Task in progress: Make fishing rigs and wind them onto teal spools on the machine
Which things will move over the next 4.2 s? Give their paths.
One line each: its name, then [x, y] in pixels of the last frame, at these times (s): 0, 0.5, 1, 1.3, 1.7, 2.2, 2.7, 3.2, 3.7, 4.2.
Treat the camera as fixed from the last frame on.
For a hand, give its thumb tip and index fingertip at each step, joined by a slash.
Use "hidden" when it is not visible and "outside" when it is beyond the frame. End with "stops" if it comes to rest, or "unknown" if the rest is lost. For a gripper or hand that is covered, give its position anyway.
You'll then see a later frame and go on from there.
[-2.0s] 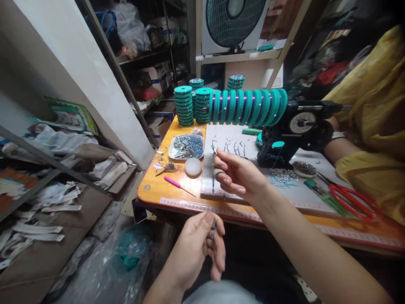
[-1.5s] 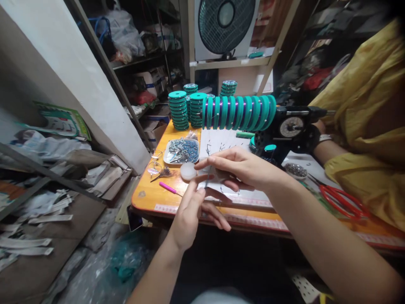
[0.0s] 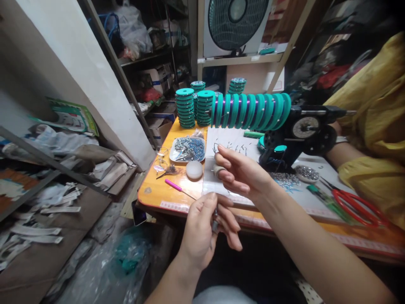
fishing rig with dark sinker and blue beads: [215, 221] [206, 211] [208, 209] [210, 208] [212, 208] [212, 208] [214, 217] [213, 178] [213, 194] [216, 209]
left hand: [214, 192]/[231, 210] [204, 212]/[221, 229] [206, 212]/[222, 231] [207, 213]/[224, 233] [207, 209]/[223, 223] [210, 210]/[227, 223] [212, 208]/[229, 220] [210, 163]/[227, 171] [216, 170]/[222, 182] [218, 179]/[224, 187]
right hand: [216, 146]/[226, 167] [206, 199]/[203, 206] [209, 194]/[206, 202] [210, 194]/[208, 203] [212, 194]/[211, 202] [216, 190]/[205, 201] [217, 199]/[213, 204] [231, 167]/[223, 167] [217, 138]/[229, 154] [220, 135]/[232, 154]

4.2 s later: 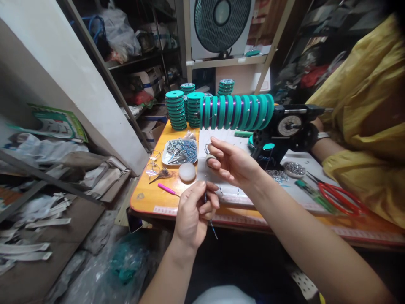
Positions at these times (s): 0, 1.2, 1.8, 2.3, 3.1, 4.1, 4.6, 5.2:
fishing rig with dark sinker and blue beads: [208, 211] [210, 191] [209, 204] [207, 205] [204, 215] [202, 206] stops
fishing rig with dark sinker and blue beads: hidden hidden hidden hidden [211, 160] [220, 210] [218, 235] [220, 270]
left hand: [208, 181]/[216, 189] [211, 166]/[210, 173] [209, 178]/[208, 186] [202, 181]/[212, 181] [208, 203]/[209, 184] [215, 200]/[236, 221] [210, 221]/[230, 247] [215, 246]/[233, 278]
right hand: [210, 137]/[221, 156] [210, 137]/[219, 154] [208, 139]/[217, 155] [218, 139]/[206, 144] [209, 147]/[207, 138] [224, 154]/[221, 172] [215, 176]/[221, 195] [219, 176]/[224, 196]

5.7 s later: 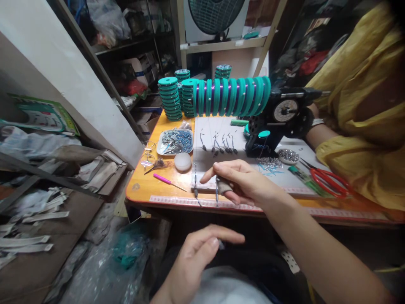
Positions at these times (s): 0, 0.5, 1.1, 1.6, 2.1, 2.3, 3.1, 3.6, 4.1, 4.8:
fishing rig with dark sinker and blue beads: [219, 236] [218, 192] [210, 208] [207, 229] [208, 234] [206, 232] [213, 208] [213, 197] [213, 214] [213, 232]
left hand: [220, 236]/[239, 242] [218, 181]/[227, 198] [210, 189]/[220, 206] [208, 208]/[227, 222] [204, 220]/[221, 245] [206, 215]/[225, 222] [200, 190]/[215, 179] [218, 174]/[226, 183] [211, 188]/[222, 202] [210, 192]/[215, 202]
right hand: [213, 165]/[204, 185] [213, 168]/[204, 183] [212, 146]/[227, 167] [213, 147]/[230, 167] [216, 146]/[230, 167] [216, 147]/[232, 168] [217, 147]/[205, 163] [216, 148]/[218, 166] [213, 143]/[226, 160] [215, 143]/[227, 160]

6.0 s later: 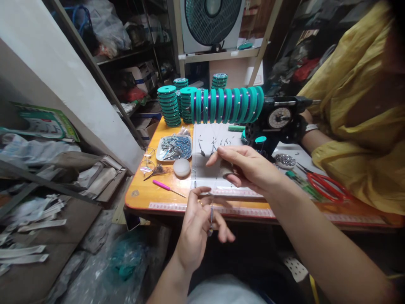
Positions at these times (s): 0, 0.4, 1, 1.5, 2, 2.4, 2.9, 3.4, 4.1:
fishing rig with dark sinker and blue beads: [211, 221] [211, 200] [210, 215] [213, 223] [207, 215] [213, 225] [201, 202] [203, 207] hidden
fishing rig with dark sinker and blue beads: [202, 153] [202, 153] [202, 153] [202, 153] [202, 153] [202, 153] [202, 153] [215, 154] [217, 194]
left hand: [212, 202]/[213, 193] [218, 174]/[220, 181] [213, 189]/[218, 198] [213, 194]/[218, 205] [209, 188]/[213, 199] [210, 189]/[217, 198] [201, 196]/[203, 191] [202, 210]/[201, 190] [213, 193]/[228, 216]
right hand: [216, 147]/[208, 165] [213, 152]/[202, 167] [213, 141]/[227, 159] [213, 142]/[225, 160] [215, 141]/[227, 161] [214, 141]/[225, 160] [214, 141]/[206, 136] [214, 138]/[213, 152] [219, 151]/[224, 168]

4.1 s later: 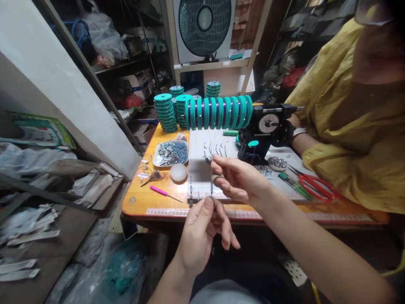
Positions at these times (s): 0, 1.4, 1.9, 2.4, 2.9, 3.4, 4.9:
fishing rig with dark sinker and blue beads: [212, 198] [209, 230] [209, 214] [208, 213] [208, 231] [206, 238] [214, 203]
left hand: [209, 196]/[223, 218] [210, 228]/[219, 207] [215, 180]/[225, 192] [208, 185]/[219, 200] [207, 207]/[221, 218] [202, 223]/[218, 244] [214, 174]/[223, 172]
right hand: [213, 156]/[217, 172] [211, 158]/[199, 170] [211, 159]/[197, 169] [209, 149]/[220, 164] [209, 148]/[221, 164] [210, 148]/[221, 164] [207, 156]/[198, 168]

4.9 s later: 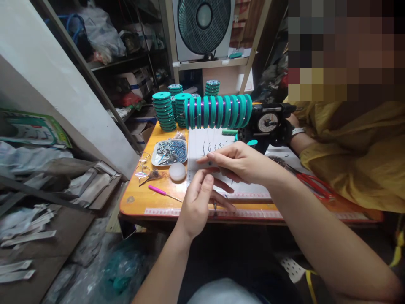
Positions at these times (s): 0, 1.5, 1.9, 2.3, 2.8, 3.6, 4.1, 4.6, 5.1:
fishing rig with dark sinker and blue beads: [214, 203] [214, 232] [214, 202] [210, 197] [209, 205] [210, 210] [205, 209] [202, 197] [205, 201]
fishing rig with dark sinker and blue beads: [206, 159] [206, 159] [206, 159] [206, 159] [206, 159] [206, 159] [206, 159] [204, 157] [223, 192]
left hand: [213, 174]/[222, 172] [212, 198]/[218, 212] [206, 176]/[213, 166] [216, 156]/[216, 164] [213, 169]/[214, 179] [214, 189]/[217, 200] [205, 191]/[211, 194] [205, 200]/[202, 188] [211, 201]/[207, 180]
right hand: [206, 155]/[198, 167] [213, 141]/[223, 159] [210, 148]/[201, 160] [215, 139]/[200, 151] [210, 132]/[221, 145] [209, 132]/[219, 146] [224, 130]/[211, 136] [201, 148]/[196, 147] [223, 149]/[221, 166]

